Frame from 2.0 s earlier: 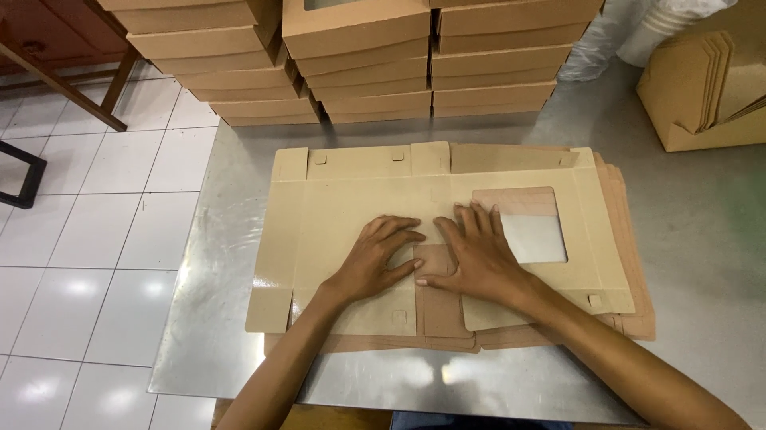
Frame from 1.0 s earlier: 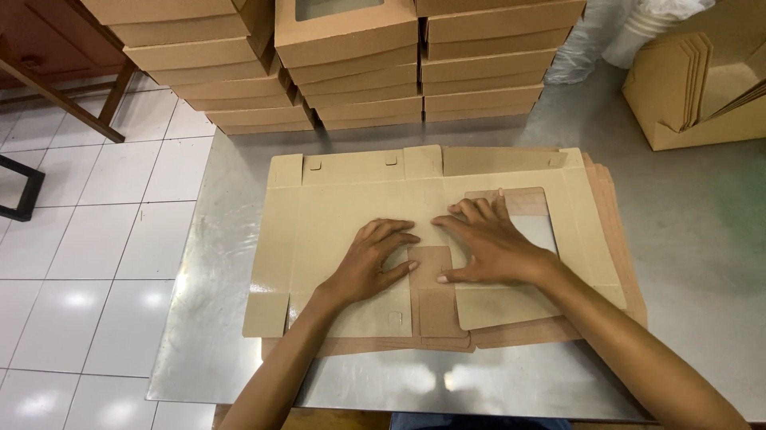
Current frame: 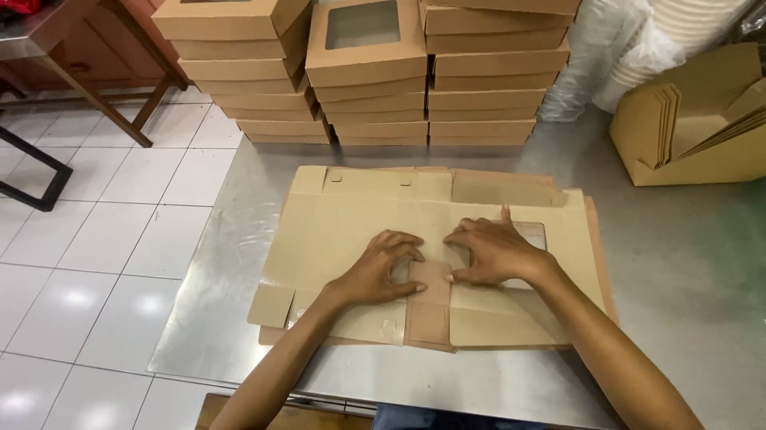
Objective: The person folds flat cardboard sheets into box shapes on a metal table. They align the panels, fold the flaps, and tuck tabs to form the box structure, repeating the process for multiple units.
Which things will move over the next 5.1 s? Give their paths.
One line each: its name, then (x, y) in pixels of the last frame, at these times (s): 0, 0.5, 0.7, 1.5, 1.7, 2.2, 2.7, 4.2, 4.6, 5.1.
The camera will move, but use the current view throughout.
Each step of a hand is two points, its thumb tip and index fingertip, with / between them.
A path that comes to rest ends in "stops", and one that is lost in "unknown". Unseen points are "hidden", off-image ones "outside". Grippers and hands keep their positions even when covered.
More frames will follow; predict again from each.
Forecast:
left hand: (420, 287)/(421, 261) (432, 318)/(425, 316) (436, 259)/(435, 261) (430, 216)/(431, 176) (429, 217)/(431, 176) (426, 217)/(429, 180) (448, 255)/(437, 221) stops
right hand: (454, 279)/(449, 243) (436, 309)/(425, 248) (438, 317)/(422, 245) (439, 309)/(428, 229) (438, 308)/(439, 212) (441, 290)/(446, 216) (457, 198)/(457, 194) (417, 201)/(453, 190) (430, 207)/(456, 192) (456, 206)/(457, 196)

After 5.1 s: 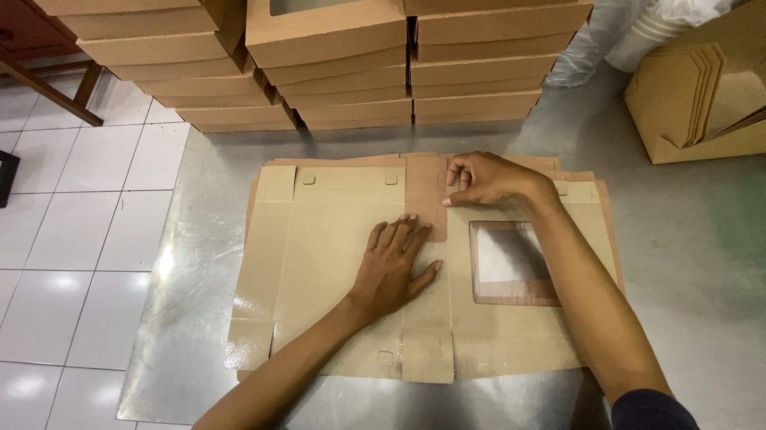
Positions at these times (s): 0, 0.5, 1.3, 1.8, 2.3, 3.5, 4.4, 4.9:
flat cardboard box blank with window: (427, 264) (427, 264) (427, 264) (428, 265) (428, 265) (434, 279) (456, 281) (434, 252)
left hand: (440, 261)/(430, 228) (440, 261)/(430, 227) (439, 261)/(429, 227) (439, 263)/(431, 228) (438, 265)/(431, 231) (413, 192)/(422, 181) (442, 330)/(452, 294) (429, 304)/(430, 305)
right hand: (452, 203)/(452, 188) (437, 206)/(450, 185) (410, 204)/(448, 183) (444, 202)/(448, 187) (422, 210)/(453, 178) (429, 338)/(418, 342) (432, 286)/(422, 270) (450, 427)/(410, 355)

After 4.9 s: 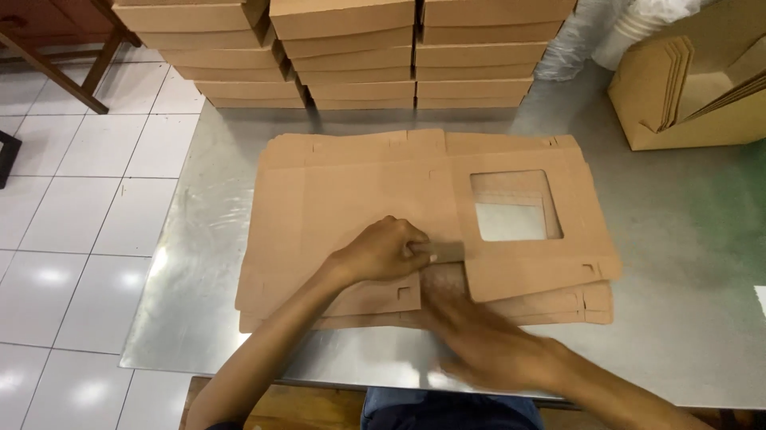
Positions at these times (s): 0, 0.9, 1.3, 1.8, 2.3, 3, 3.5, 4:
left hand: (422, 260)/(423, 262) (428, 244)/(424, 197) (425, 244)/(424, 198) (428, 240)/(425, 197) stops
right hand: (438, 365)/(403, 300) (436, 257)/(418, 209) (435, 266)/(417, 210) (418, 268)/(417, 208) (416, 265)/(415, 203) (442, 262)/(419, 206) (427, 266)/(419, 204) (414, 266)/(417, 204)

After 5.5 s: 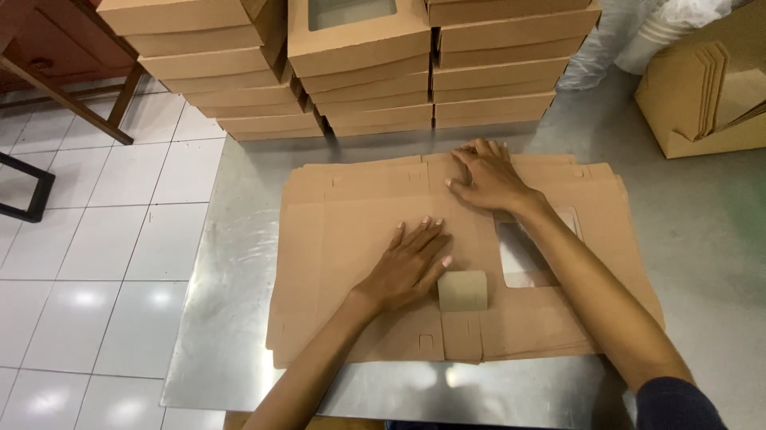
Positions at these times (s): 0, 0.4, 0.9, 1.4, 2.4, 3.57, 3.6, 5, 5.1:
left hand: (453, 265)/(450, 240) (462, 310)/(459, 240) (469, 319)/(468, 224) (468, 315)/(462, 226) (466, 320)/(462, 229) stops
right hand: (453, 185)/(454, 157) (459, 176)/(454, 157) (449, 187)/(452, 202) (464, 193)/(468, 189) (437, 196)/(470, 188) (449, 196)/(470, 191) (447, 195)/(470, 190) (467, 196)/(465, 188) (465, 198)/(465, 190)

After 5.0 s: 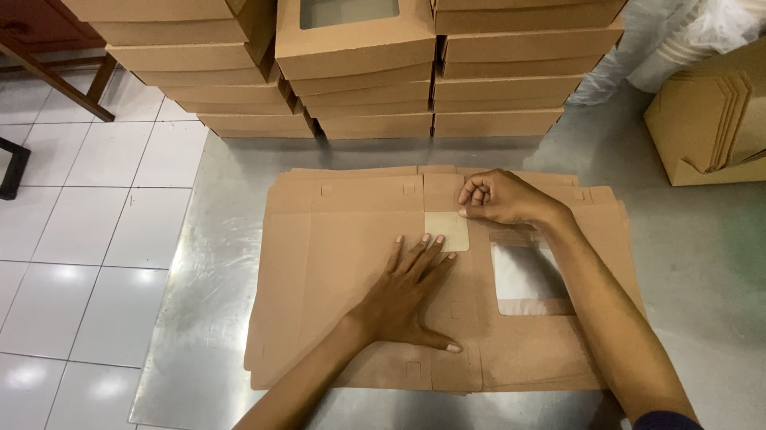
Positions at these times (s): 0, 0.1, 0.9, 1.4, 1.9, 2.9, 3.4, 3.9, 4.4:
flat cardboard box blank with window: (446, 275) (447, 275) (448, 275) (449, 276) (448, 287) (461, 289) (490, 214) (485, 305) (473, 282)
left hand: (459, 353)/(457, 257) (458, 354)/(457, 258) (461, 355)/(458, 258) (457, 351)/(458, 259) (446, 289)/(442, 232) (449, 173)/(433, 186) (548, 264)/(486, 256) (467, 379)/(447, 389) (459, 331)/(463, 322)
right hand: (463, 214)/(462, 204) (461, 215)/(461, 206) (432, 215)/(460, 210) (453, 214)/(457, 208) (489, 281)/(481, 247) (473, 386)/(457, 373) (460, 316)/(459, 269) (447, 311)/(445, 277) (450, 349)/(450, 312)

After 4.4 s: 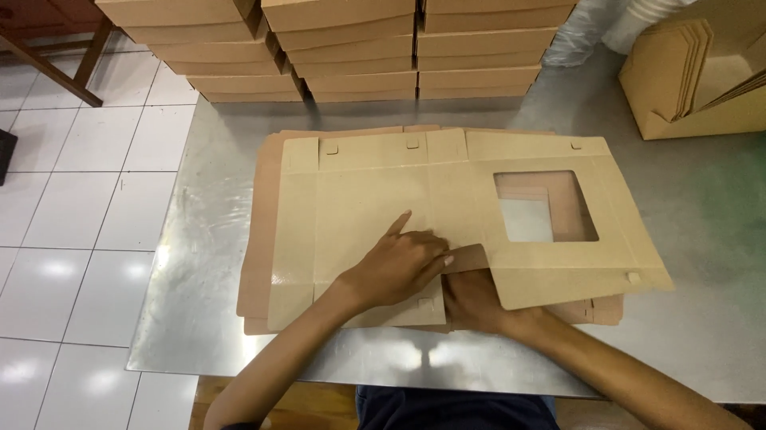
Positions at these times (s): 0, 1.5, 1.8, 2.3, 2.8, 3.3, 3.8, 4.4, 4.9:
flat cardboard box blank with window: (455, 217) (494, 219) (492, 218) (492, 219) (491, 215) stops
left hand: (442, 263)/(446, 256) (417, 340)/(444, 252) (417, 329)/(438, 259) (415, 324)/(433, 246) (406, 317)/(436, 245) (398, 257)/(415, 222) (398, 233)/(392, 187) stops
right hand: (436, 295)/(436, 261) (449, 202)/(457, 163) (448, 205)/(452, 166) (444, 205)/(449, 165) (443, 198)/(445, 159) (445, 196)/(446, 158) (458, 189)/(450, 161) (387, 308)/(365, 272) (471, 304)/(450, 276)

